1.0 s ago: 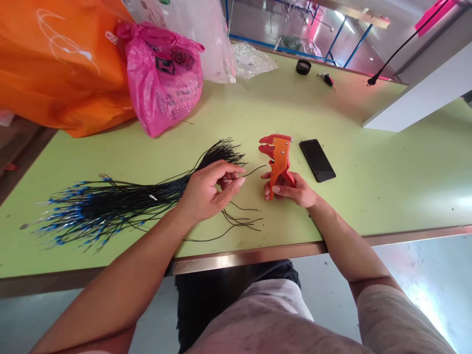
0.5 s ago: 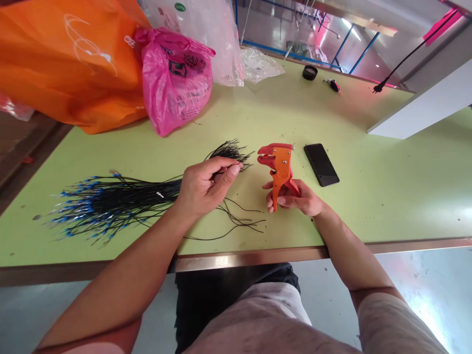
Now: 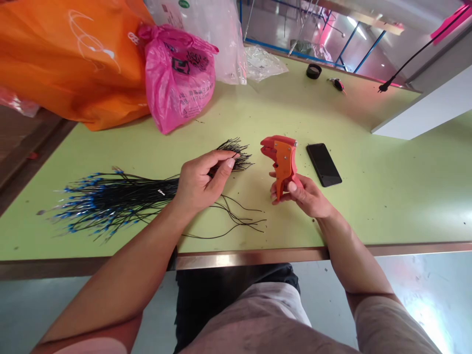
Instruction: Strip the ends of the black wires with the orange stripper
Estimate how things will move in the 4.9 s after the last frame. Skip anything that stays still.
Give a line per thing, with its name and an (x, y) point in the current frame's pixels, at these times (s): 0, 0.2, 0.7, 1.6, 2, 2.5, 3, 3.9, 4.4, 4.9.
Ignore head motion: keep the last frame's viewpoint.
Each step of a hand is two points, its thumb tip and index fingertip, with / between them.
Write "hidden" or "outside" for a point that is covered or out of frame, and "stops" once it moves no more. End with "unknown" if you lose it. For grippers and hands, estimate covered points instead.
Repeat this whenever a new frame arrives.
orange and red wire stripper: (283, 161) (290, 152) (275, 168) (270, 173) (270, 173) (270, 173) (268, 177) (267, 181) (269, 179) (277, 167)
thin black wire: (233, 159) (233, 160) (232, 161) (232, 165) (231, 166) (232, 172) (231, 170) (230, 178) (230, 179) (227, 173)
left hand: (232, 162)/(238, 158) (235, 165)/(240, 161) (237, 163)/(236, 167) (238, 167)/(235, 170) (237, 168)/(234, 171) (237, 173)/(233, 181) (237, 174)/(234, 178) (236, 181)/(230, 190) (240, 182)/(230, 192) (235, 172)/(227, 183)
right hand: (286, 182)/(271, 177) (296, 169)/(277, 167) (285, 182)/(263, 190) (272, 196)/(265, 199) (270, 197)/(266, 201) (269, 195)/(277, 206) (266, 206)/(267, 210) (264, 211)/(269, 216) (263, 203)/(278, 214) (277, 201)/(259, 198)

